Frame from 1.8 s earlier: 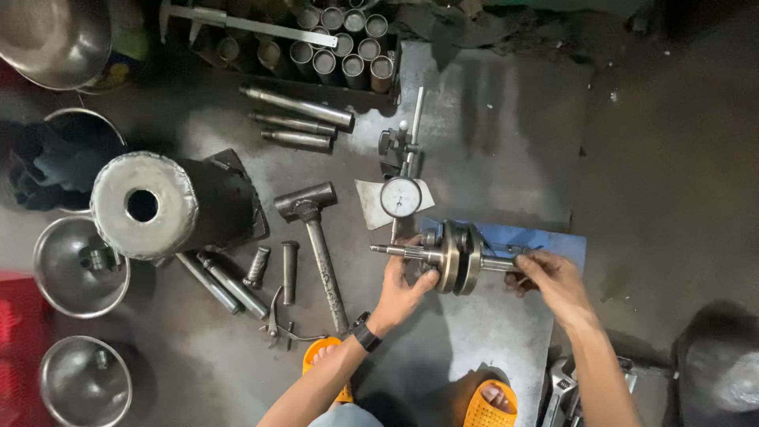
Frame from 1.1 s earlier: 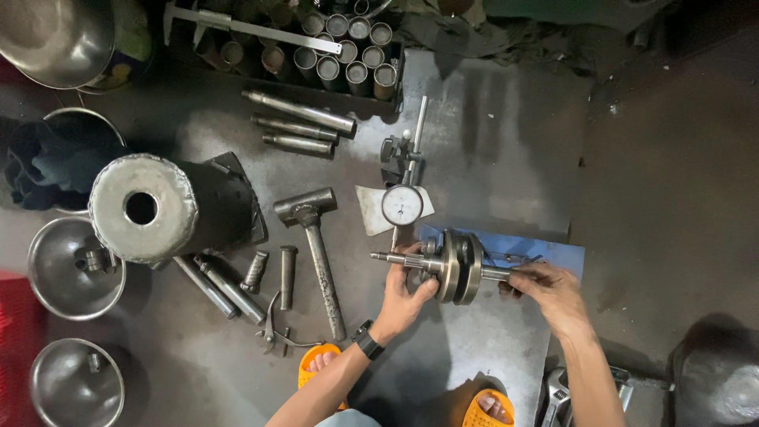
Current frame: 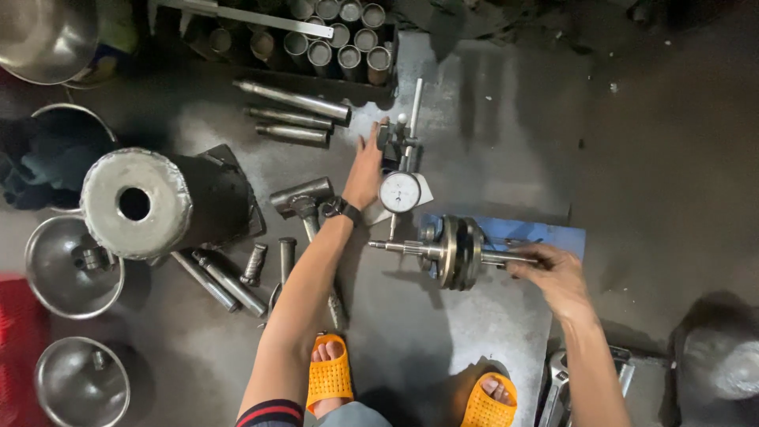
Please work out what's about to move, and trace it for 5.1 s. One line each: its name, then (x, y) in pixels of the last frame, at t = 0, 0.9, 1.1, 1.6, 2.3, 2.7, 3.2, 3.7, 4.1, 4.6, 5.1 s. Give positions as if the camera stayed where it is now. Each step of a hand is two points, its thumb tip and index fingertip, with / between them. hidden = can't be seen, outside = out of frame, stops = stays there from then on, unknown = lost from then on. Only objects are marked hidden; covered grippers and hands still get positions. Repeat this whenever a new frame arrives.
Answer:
left hand: (378, 170)/(385, 121) (386, 160)/(385, 121) (386, 161)/(386, 121) (376, 163)/(384, 121) (378, 165)/(385, 120) (376, 164)/(385, 121) (382, 166)/(385, 120) (416, 277)/(410, 243) (434, 271)/(422, 234) stops
right hand: (509, 271)/(512, 251) (525, 250)/(512, 257) (526, 244)/(511, 259) (511, 266)/(511, 251) (520, 251)/(513, 256) (519, 255)/(512, 246) (514, 265)/(511, 262) (529, 247)/(513, 255) (512, 265)/(512, 257) (521, 248)/(508, 245) (511, 263)/(509, 253)

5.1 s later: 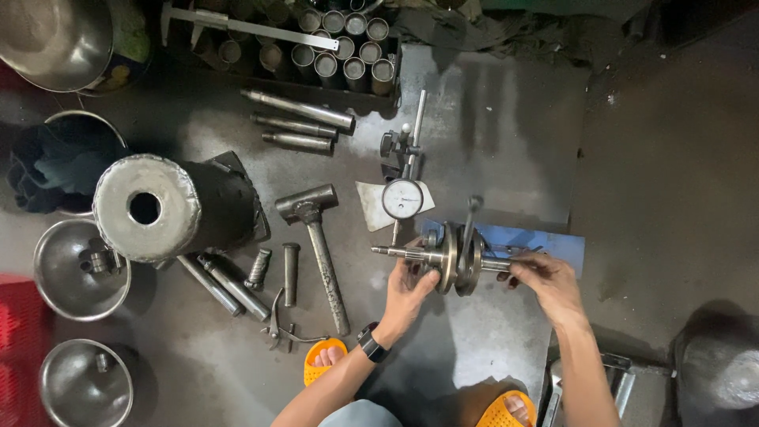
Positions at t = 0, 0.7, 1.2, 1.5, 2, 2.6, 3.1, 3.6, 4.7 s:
steel crankshaft with connecting rod: (459, 259) (459, 260) (458, 258) (481, 323) (500, 403) (150, 382) (146, 288) (137, 286) (167, 338)
steel sledge hammer: (319, 244) (319, 244) (319, 244) (319, 244) (319, 244) (319, 244) (325, 244) (140, 250) (295, 243)
left hand: (437, 277)/(425, 243) (435, 276)/(423, 242) (412, 262)/(413, 253) (430, 316)/(431, 297) outside/(468, 359) (118, 378)/(159, 363) (121, 306)/(140, 307) (107, 299)/(135, 288) (159, 367)/(173, 363)
right hand: (512, 271)/(511, 260) (512, 269)/(510, 265) (489, 239)/(491, 217) (502, 349)/(510, 264) outside/(548, 314) outside/(143, 298) (312, 230)/(318, 189) (135, 266)/(146, 262) (261, 238)/(274, 229)

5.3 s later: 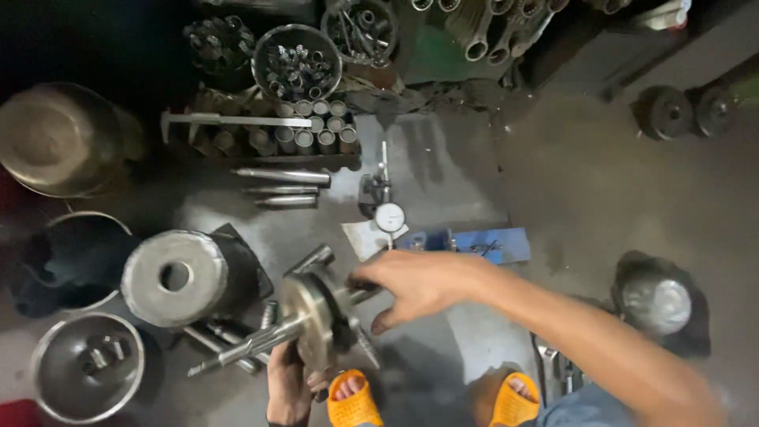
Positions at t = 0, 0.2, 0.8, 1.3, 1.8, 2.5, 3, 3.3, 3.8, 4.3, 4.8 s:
steel crankshaft with connecting rod: (318, 320) (416, 294) (475, 262) (451, 254) (446, 251) (440, 258) stops
left hand: (281, 336)/(314, 326) (376, 291)/(400, 276) (424, 275)/(427, 265) (408, 267)/(408, 259) (403, 267)/(403, 262) (415, 272)/(401, 252) (429, 272)/(409, 249) stops
right hand: (379, 330)/(357, 291) (456, 311)/(444, 297) (510, 270)/(501, 250) (484, 256)/(477, 238) (477, 254)/(470, 241) (479, 249)/(471, 243) (477, 256)/(476, 262) (478, 264)/(476, 251) (478, 259)/(475, 260) (484, 244)/(473, 249) (477, 260)/(475, 253)

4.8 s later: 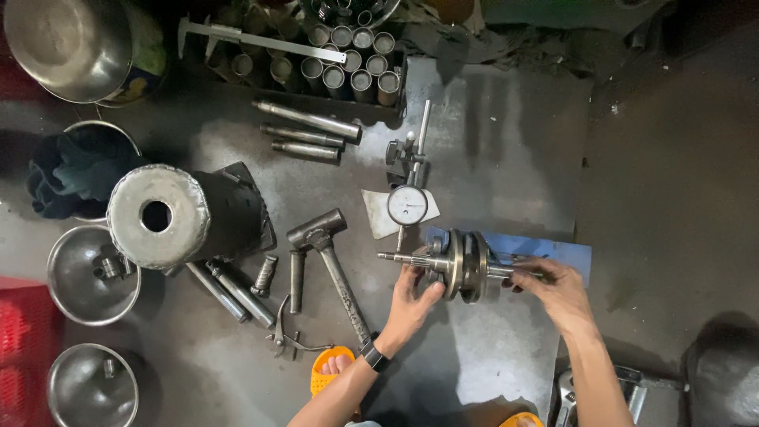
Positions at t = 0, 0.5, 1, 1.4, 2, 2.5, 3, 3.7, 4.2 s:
left hand: (441, 285)/(429, 248) (442, 286)/(431, 250) (386, 235)/(379, 209) (383, 177)/(395, 138) (385, 179)/(394, 139) (387, 180)/(394, 137) (389, 181)/(392, 138) (405, 216)/(375, 171) (416, 270)/(418, 267)
right hand: (514, 279)/(514, 267) (526, 263)/(512, 276) (514, 278)/(511, 253) (516, 269)/(511, 276) (523, 258)/(517, 275) (512, 281)/(514, 268) (522, 265)/(512, 273) (517, 288)/(517, 252) (516, 273)/(507, 264)

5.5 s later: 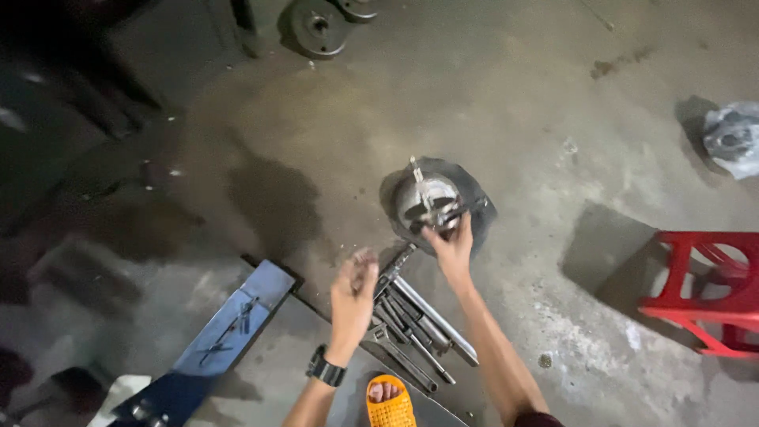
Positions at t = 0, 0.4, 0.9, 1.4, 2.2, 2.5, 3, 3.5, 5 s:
steel crankshaft with connecting rod: (431, 209) (531, 128) (411, 222) outside (152, 424) (158, 418) (173, 405) (172, 405) outside
left hand: (371, 272)/(368, 256) (411, 277)/(411, 265) (342, 294)/(342, 281) outside outside outside outside outside outside
right hand: (428, 230)/(449, 200) (491, 155)/(567, 124) (401, 251)/(420, 191) outside/(162, 407) (167, 412)/(153, 396) (183, 396)/(168, 376) (212, 361)/(218, 352) (213, 355)/(220, 353) outside/(215, 419)

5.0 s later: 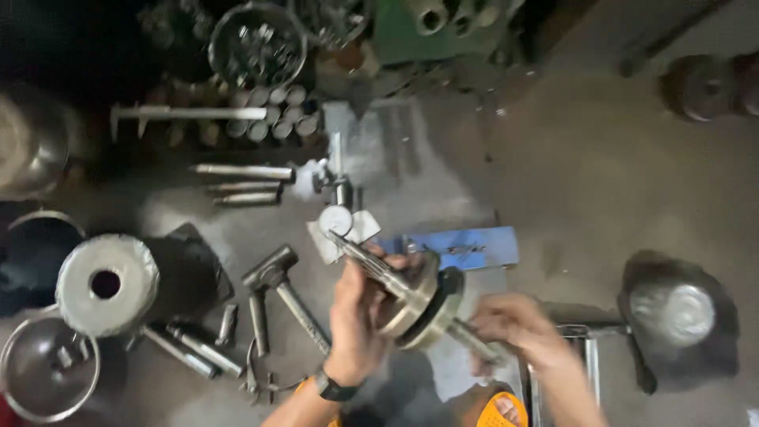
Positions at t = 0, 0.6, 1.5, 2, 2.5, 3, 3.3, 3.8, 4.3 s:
steel crankshaft with connecting rod: (423, 305) (605, 316) (756, 309) (649, 328) (430, 283) (410, 268) stops
left hand: (349, 263)/(379, 254) (699, 283)/(678, 284) (673, 354)/(661, 344) (569, 311)/(562, 284) (374, 297)/(377, 288) (364, 281)/(366, 268) (363, 278)/(368, 273) (389, 285)/(375, 259) (388, 283)/(376, 260)
right hand: (510, 331)/(485, 310) (609, 324)/(562, 290) (753, 296)/outside (627, 355)/(707, 278) (473, 298)/(468, 274) (443, 272)/(441, 260) (439, 269)/(435, 257) (458, 254)/(457, 270) (454, 268)/(453, 261)

